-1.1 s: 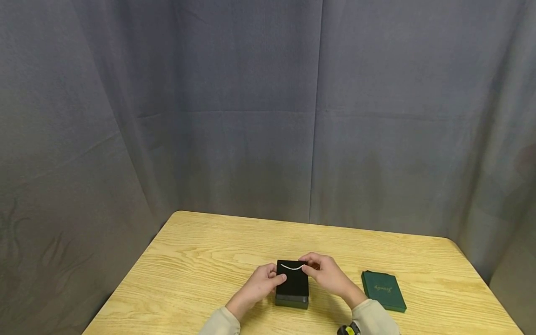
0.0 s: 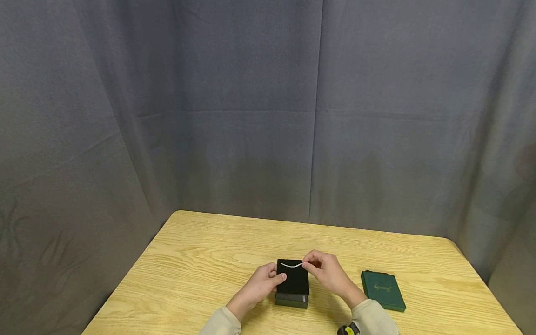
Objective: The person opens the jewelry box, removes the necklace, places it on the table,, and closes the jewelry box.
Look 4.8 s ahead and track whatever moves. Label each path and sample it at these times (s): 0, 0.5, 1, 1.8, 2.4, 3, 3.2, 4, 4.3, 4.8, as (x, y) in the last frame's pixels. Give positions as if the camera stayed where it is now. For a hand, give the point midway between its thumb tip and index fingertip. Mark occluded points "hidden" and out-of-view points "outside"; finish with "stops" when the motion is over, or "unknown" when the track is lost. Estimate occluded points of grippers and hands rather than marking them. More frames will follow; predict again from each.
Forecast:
thin silver necklace: (293, 266) (294, 263) (296, 261) (299, 260) (300, 259) (305, 259) (306, 259) (316, 256) stops
right hand: (302, 259) (304, 257) (307, 254) (310, 253) (312, 258) (319, 256) (322, 255) (333, 244) (337, 243) (344, 240)

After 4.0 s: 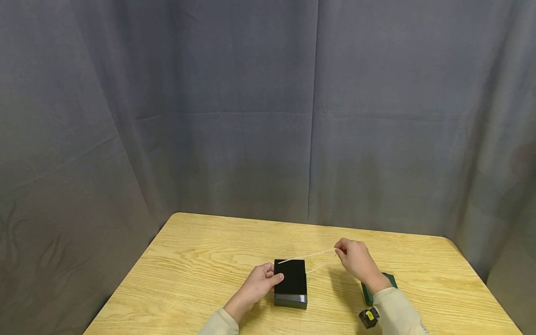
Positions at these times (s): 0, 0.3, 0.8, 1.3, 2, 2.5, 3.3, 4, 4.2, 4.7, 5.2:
thin silver necklace: (315, 256) (316, 255) (318, 254) (320, 255) (322, 254) (323, 253) (325, 254) (327, 254) (328, 254) (329, 255) (373, 247)
black velvet insert pad: (290, 276) (290, 277) (290, 277) (288, 277) (292, 280) (292, 281) (295, 285) (295, 287) (296, 287) (297, 289) (289, 281)
left hand: (279, 270) (280, 270) (282, 271) (282, 271) (282, 272) (283, 273) (285, 275) (288, 276) (288, 276) (289, 276) (279, 273)
right hand: (332, 245) (336, 243) (342, 240) (347, 239) (353, 237) (353, 236) (354, 238) (355, 238) (356, 237) (357, 238) (369, 235)

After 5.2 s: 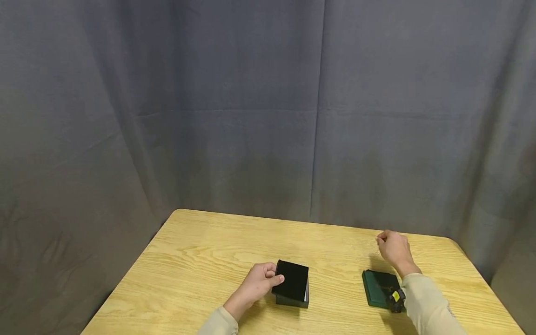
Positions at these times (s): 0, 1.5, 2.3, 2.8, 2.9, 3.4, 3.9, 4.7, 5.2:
thin silver necklace: (376, 248) (370, 249) (369, 249) (366, 253) stops
right hand: (372, 235) (339, 262) (337, 263) (333, 261) (331, 260) (321, 257) (313, 256) (304, 263) (306, 263)

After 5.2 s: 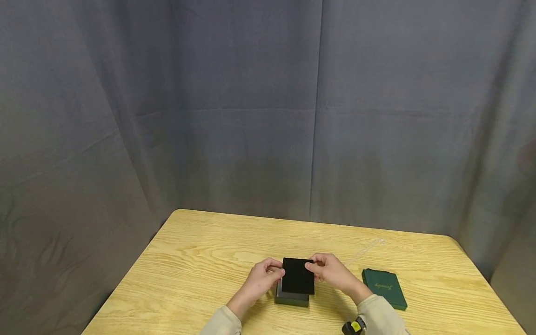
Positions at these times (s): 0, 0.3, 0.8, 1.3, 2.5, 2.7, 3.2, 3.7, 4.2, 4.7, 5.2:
left hand: (285, 263) (282, 263) (283, 270) (284, 276) stops
right hand: (305, 262) (309, 261) (310, 261) (310, 261) (306, 261) (305, 263) (303, 266) (300, 267) (303, 266) (300, 269) (296, 269)

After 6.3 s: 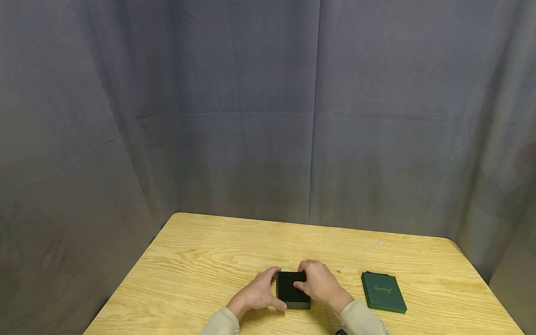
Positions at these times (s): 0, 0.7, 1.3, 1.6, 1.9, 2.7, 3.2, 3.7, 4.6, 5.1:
right hand: (295, 272) (296, 274) (295, 279) (294, 282) (294, 285) (293, 286) (293, 276) (306, 268) (330, 264) (344, 268)

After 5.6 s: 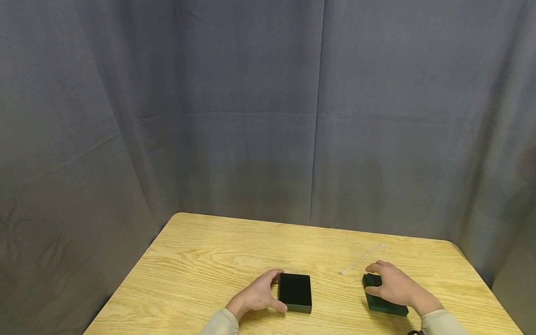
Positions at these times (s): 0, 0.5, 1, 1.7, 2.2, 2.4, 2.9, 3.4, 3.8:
green jewelry box lid: (384, 295) (384, 295) (384, 295) (385, 294) (384, 294) (381, 294) (370, 288) (360, 285) (353, 285)
right hand: (359, 275) (370, 279) (377, 286) (382, 287) (381, 289) (379, 289) (369, 284) (358, 281) (351, 280)

